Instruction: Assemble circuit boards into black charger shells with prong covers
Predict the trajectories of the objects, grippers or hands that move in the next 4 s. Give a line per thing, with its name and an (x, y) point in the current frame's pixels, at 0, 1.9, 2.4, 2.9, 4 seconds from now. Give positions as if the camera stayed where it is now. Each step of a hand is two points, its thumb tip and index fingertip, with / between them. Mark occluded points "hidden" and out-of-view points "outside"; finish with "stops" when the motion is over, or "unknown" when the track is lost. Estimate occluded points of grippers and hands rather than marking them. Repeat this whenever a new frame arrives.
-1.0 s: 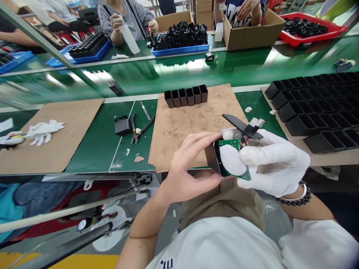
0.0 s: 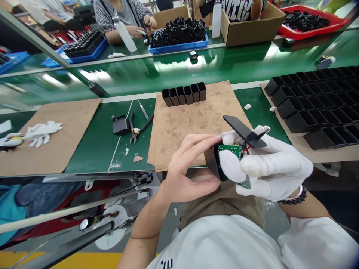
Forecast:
black charger shell: (213, 161) (208, 165) (209, 165) (208, 159) (208, 145)
circuit board with prong cover: (233, 156) hidden hidden (220, 148) (212, 137)
left hand: (216, 173)/(226, 138) (215, 175)/(212, 143) (214, 174)/(215, 143) (215, 170)/(214, 138) (213, 150)/(207, 135)

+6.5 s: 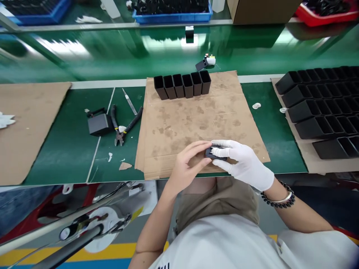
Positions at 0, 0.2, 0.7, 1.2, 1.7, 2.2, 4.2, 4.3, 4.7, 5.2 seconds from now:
black charger shell: (213, 154) (213, 154) (216, 146) (221, 135) (216, 138) (221, 50) (156, 32) (156, 32) (156, 32) (146, 45)
circuit board with prong cover: (214, 152) (215, 153) (218, 143) hidden hidden hidden (152, 19) (152, 19) (152, 19) hidden
circuit board with prong cover: (206, 62) (206, 62) (206, 62) (206, 62) (206, 62) (206, 62) (104, 60) (119, 74) (184, 135) (189, 133)
left hand: (208, 157)/(211, 144) (211, 157)/(214, 148) (186, 146)/(184, 140) (194, 147)/(195, 143) (192, 148)/(196, 145) (192, 147)/(197, 147) (188, 142)/(193, 144) (185, 141)/(191, 143) (184, 146)/(195, 147) (186, 143)/(193, 144)
right hand: (212, 158)/(206, 151) (214, 157)/(208, 154) (218, 148)/(213, 144) (225, 129)/(218, 130) (224, 129)/(211, 133) (221, 46)/(223, 41) (104, 66)/(106, 60) unknown

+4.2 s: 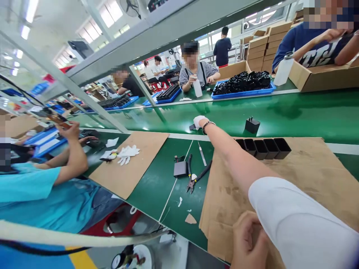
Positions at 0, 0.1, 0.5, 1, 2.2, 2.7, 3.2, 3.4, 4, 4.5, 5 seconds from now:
black charger shell: (252, 126) (252, 126) (252, 126) (232, 126) hidden outside outside outside hidden hidden outside
circuit board with prong cover: (254, 121) (254, 121) (254, 121) hidden hidden (345, 224) (352, 219) hidden hidden hidden hidden
circuit board with prong cover: (194, 126) (201, 135) (257, 209) (264, 210) stops
left hand: (269, 228)/(271, 227) (266, 225)/(268, 225) (270, 237)/(280, 239) (274, 235)/(276, 232) (285, 246)/(283, 241) (287, 248)/(284, 244) (285, 247)/(281, 241) (282, 246)/(279, 238) (287, 249)/(285, 241) (288, 251)/(289, 246) (288, 250)/(292, 248)

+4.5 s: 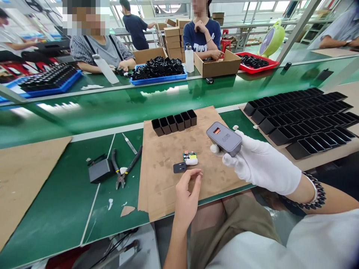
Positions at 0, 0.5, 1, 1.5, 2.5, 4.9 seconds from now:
black charger shell: (224, 139) (213, 101) (199, 100) stops
circuit board with prong cover: (187, 161) (187, 161) (187, 161) (187, 161) (202, 165) hidden
black charger shell: (192, 117) (192, 117) (192, 117) (189, 191) (190, 193) (220, 217)
left hand: (199, 175)/(202, 173) (199, 175)/(203, 173) (199, 175)/(203, 173) (200, 196)/(180, 177) (210, 205)/(186, 180) (262, 249)/(221, 187)
right hand: (235, 131)/(218, 137) (216, 106)/(214, 95) (200, 116)/(185, 104) (198, 191)/(174, 179) (206, 176)/(200, 161) unknown

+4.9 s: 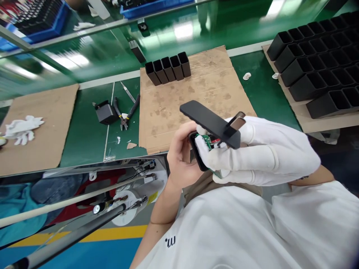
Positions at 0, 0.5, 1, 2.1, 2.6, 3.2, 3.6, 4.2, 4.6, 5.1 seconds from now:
circuit board with prong cover: hidden (203, 139) (206, 124) (196, 110) (196, 112) (196, 101) (193, 109) (191, 107) (192, 109) hidden
black charger shell: (197, 152) (200, 146) (204, 133) (196, 115) (196, 117) (196, 108) (194, 115) (192, 113) (193, 113) (202, 94)
left hand: (221, 170)/(200, 124) (216, 172)/(214, 133) (225, 144)/(207, 121) (185, 131)/(178, 119) (191, 119)/(194, 111) (187, 115)/(191, 115) (192, 118)/(194, 113) (200, 124)/(200, 110) (199, 126)/(201, 113) (183, 121)/(183, 115)

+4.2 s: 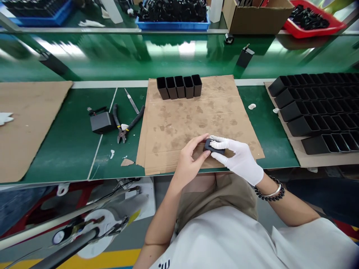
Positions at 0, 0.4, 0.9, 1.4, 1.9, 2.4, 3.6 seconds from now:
circuit board with prong cover: (215, 144) (217, 147) hidden hidden hidden (230, 31) (230, 31)
black charger shell: (213, 147) (215, 149) (227, 131) (217, 115) (238, 60) (228, 41) (228, 41)
black charger shell: (197, 85) (197, 85) (197, 85) (197, 85) (197, 85) (197, 85) (196, 153)
left hand: (210, 150)/(210, 135) (208, 151)/(211, 138) (193, 146)/(193, 138) (193, 148)/(195, 144) (196, 148)/(200, 147) (197, 147)/(201, 147) (206, 158)/(194, 134)
right hand: (212, 153)/(209, 147) (213, 153)/(210, 148) (227, 127)/(216, 129) (230, 104)/(218, 106) (242, 52)/(242, 57) (206, 83)/(190, 72) (201, 168)/(193, 143)

